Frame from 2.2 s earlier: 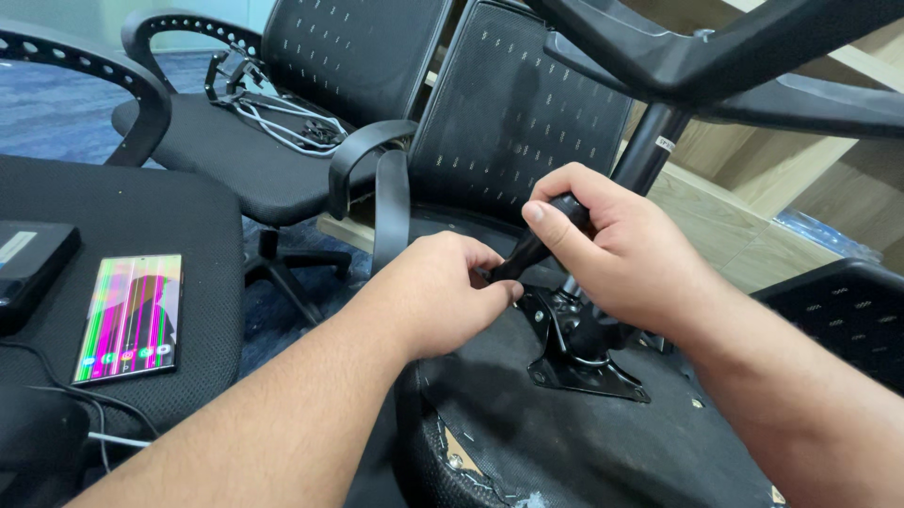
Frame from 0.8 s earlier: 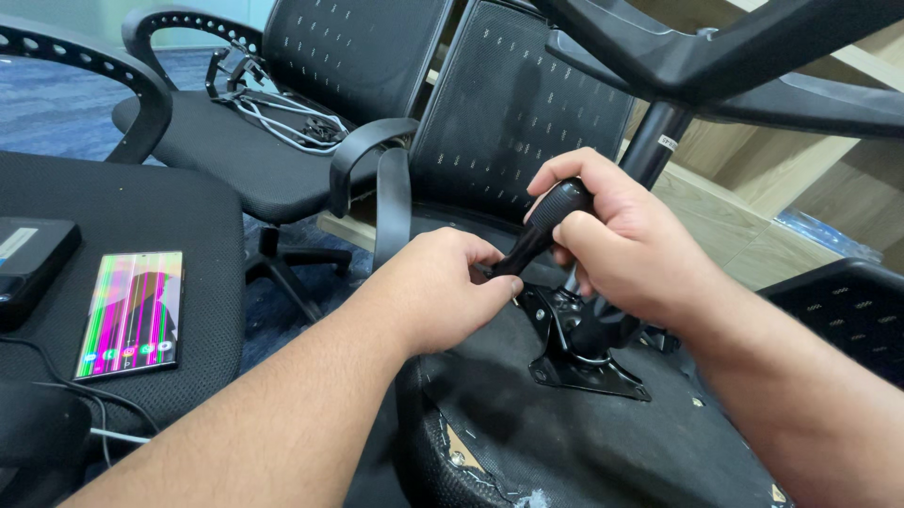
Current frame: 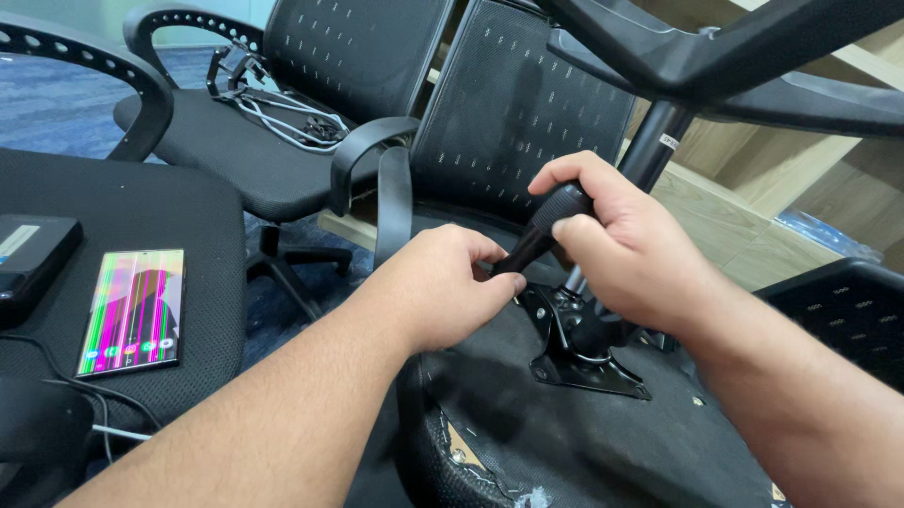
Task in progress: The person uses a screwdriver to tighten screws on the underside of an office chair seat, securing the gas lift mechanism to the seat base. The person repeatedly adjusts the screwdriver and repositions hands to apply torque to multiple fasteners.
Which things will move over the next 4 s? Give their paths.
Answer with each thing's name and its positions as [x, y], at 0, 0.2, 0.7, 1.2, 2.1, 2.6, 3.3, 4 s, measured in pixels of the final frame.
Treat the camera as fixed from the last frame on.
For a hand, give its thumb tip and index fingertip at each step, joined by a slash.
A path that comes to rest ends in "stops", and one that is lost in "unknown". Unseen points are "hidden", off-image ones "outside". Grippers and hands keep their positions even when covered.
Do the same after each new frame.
right hand: [553, 221]/[535, 193] [541, 214]/[532, 202] [548, 219]/[546, 208] [557, 225]/[542, 201] [561, 221]/[532, 190] [552, 215]/[534, 198] [561, 218]/[549, 205] [555, 211]/[546, 192]

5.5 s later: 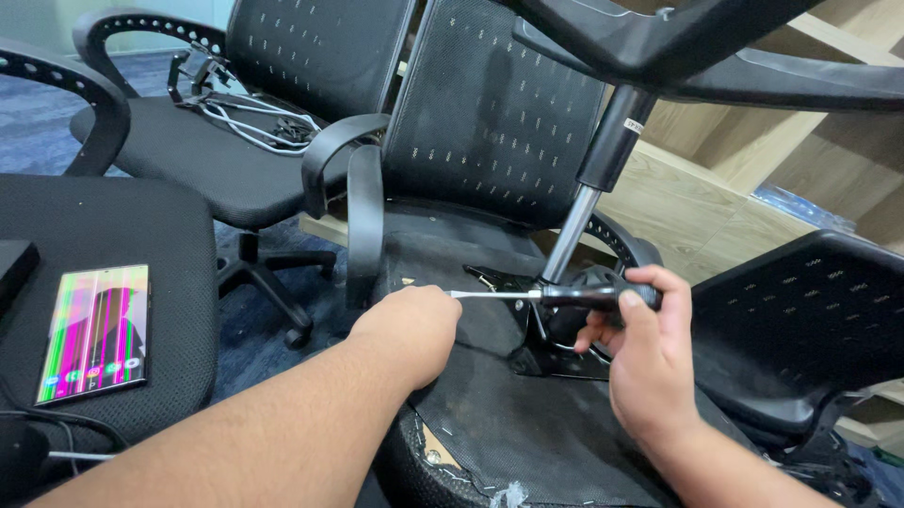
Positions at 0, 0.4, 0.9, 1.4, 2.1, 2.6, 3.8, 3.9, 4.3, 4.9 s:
black-handled flathead screwdriver: [554, 295] [556, 306] [580, 292] [571, 311] [558, 345] [558, 351] [670, 310] [676, 295] [617, 303] [598, 303]
left hand: [427, 338]/[440, 336] [430, 337]/[440, 333] [445, 331]/[457, 328] [482, 319]/[490, 310] [487, 316]/[493, 301] [506, 311]/[513, 293] [624, 336]/[580, 281] [627, 340]/[583, 285] [631, 352]/[588, 293] [624, 351]/[601, 284]
right hand: [629, 301]/[630, 277] [629, 315]/[632, 294] [651, 308]/[658, 290] [646, 304]/[637, 295] [608, 307]/[595, 308] [609, 310]/[597, 311] [716, 256]/[700, 268] [724, 234]/[708, 251] [663, 225]/[659, 232] [646, 233]/[644, 237]

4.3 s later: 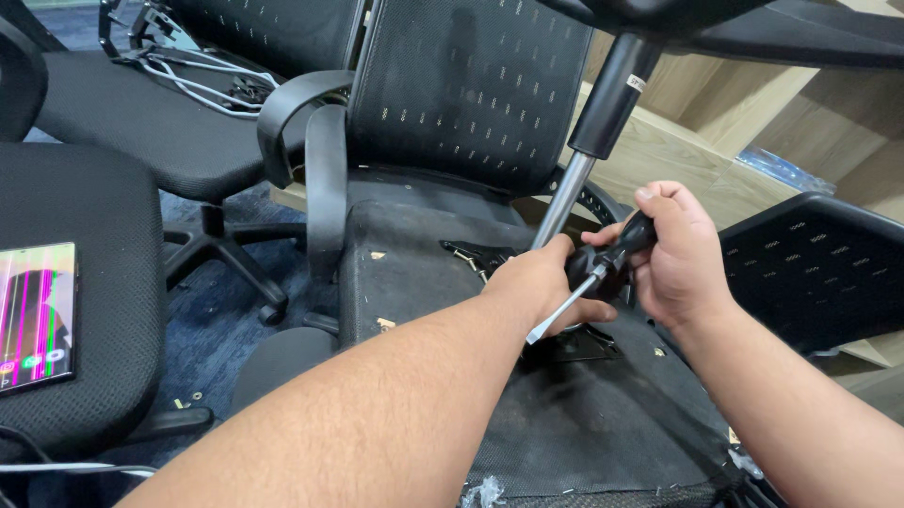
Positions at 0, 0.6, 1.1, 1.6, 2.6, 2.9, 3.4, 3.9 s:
black-handled flathead screwdriver: [597, 274] [578, 274] [566, 273] [567, 274] [567, 270] stops
left hand: [611, 325]/[568, 263] [603, 323]/[582, 253] [587, 327]/[570, 263] [583, 315]/[569, 260] [510, 280]/[510, 256] [446, 373]/[432, 301] [467, 456]/[464, 370] [417, 448]/[434, 362]
right hand: [647, 190]/[644, 198] [629, 199]/[627, 203] [627, 202]/[625, 206] [625, 200]/[623, 203] [630, 206]/[631, 208] [622, 215]/[639, 213] [628, 214]/[642, 213] [637, 224]/[643, 222]

